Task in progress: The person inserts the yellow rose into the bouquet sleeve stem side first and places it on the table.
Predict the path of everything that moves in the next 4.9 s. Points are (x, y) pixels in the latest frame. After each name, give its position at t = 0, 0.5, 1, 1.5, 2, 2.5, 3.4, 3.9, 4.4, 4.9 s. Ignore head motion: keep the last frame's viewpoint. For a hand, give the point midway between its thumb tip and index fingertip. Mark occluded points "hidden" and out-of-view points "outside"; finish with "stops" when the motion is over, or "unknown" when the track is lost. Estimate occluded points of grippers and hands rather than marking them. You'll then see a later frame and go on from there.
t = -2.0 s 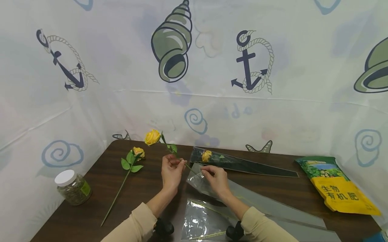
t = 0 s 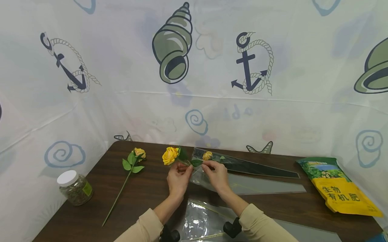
yellow rose: (190, 164) (194, 166) (197, 166) (199, 168) (200, 168) (201, 170) (204, 171) (205, 171) (205, 171) (208, 172)

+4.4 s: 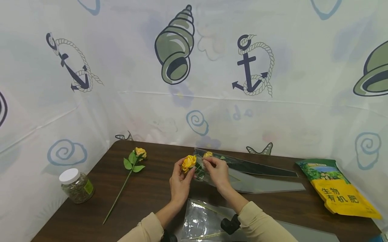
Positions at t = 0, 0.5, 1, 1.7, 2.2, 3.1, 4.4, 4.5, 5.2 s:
yellow rose: (206, 171) (208, 171) (214, 173) (219, 175) (218, 174) (223, 175) (225, 178) stops
left hand: (187, 163) (191, 167) (189, 166) (197, 174) (196, 172) (200, 176) (202, 180) (201, 181) (195, 183)
right hand: (198, 159) (198, 159) (211, 176) (216, 177) (216, 175) (216, 174) (215, 176) (215, 177) (221, 182)

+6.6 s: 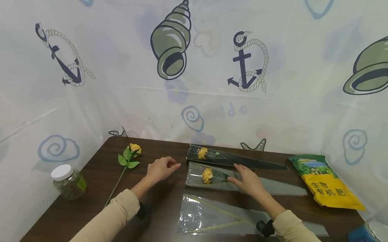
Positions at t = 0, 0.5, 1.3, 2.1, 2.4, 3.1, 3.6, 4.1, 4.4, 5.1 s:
grey clear bouquet sleeve: (238, 221) (238, 221) (238, 221) (242, 211) (243, 212) (242, 210) (244, 214) (243, 207) (243, 206) (239, 199)
left hand: (173, 164) (167, 186) (173, 212) (180, 213) (182, 213) (189, 210) (187, 207) (181, 206) (182, 202) (122, 169)
right hand: (227, 171) (220, 182) (195, 212) (196, 211) (196, 210) (191, 203) (192, 202) (196, 199) stops

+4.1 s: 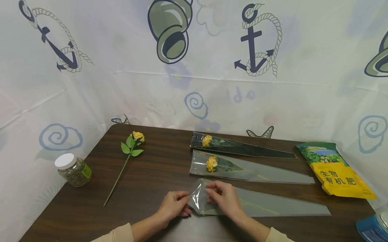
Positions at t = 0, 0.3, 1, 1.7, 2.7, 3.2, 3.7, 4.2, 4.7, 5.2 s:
yellow rose: (128, 159) (128, 159) (129, 159) (165, 143) (176, 165) (178, 173) (184, 176) (185, 178) (188, 179) (191, 179)
grey clear bouquet sleeve: (250, 203) (250, 202) (247, 195) (246, 195) (249, 205) (248, 213) (249, 212) stops
left hand: (185, 196) (186, 192) (125, 159) (162, 147) (174, 166) (172, 169) (178, 175) (173, 173) (176, 176) (178, 175)
right hand: (200, 190) (200, 188) (200, 187) (199, 185) (195, 181) (193, 180) (192, 177) stops

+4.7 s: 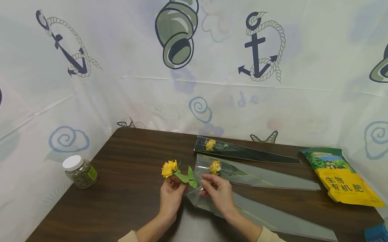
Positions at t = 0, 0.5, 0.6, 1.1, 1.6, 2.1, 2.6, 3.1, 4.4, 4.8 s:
yellow rose: (192, 182) (194, 182) (194, 182) (198, 183) (197, 182) (200, 185) (202, 186) (203, 186) (217, 189) (224, 194)
grey clear bouquet sleeve: (252, 213) (252, 213) (252, 213) (253, 212) (254, 211) (254, 211) (255, 210) (255, 210) (263, 203) (264, 205)
left hand: (180, 179) (182, 178) (182, 178) (184, 177) (178, 170) (183, 174) (183, 174) (186, 176) (193, 183) (197, 188)
right hand: (195, 179) (195, 178) (195, 178) (196, 177) (198, 178) (197, 177) (199, 175) (200, 175) (216, 187) (221, 192)

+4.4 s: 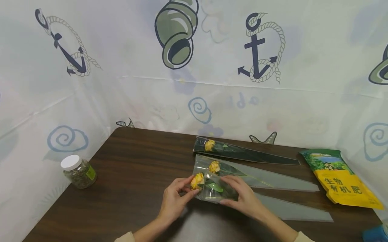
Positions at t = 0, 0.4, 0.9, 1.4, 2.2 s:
yellow rose: (216, 190) (223, 195) (225, 196) (231, 197) (232, 199)
left hand: (192, 183) (196, 189) (198, 193) (197, 195) (187, 198)
right hand: (215, 187) (220, 193) (220, 193) (227, 194) (228, 197)

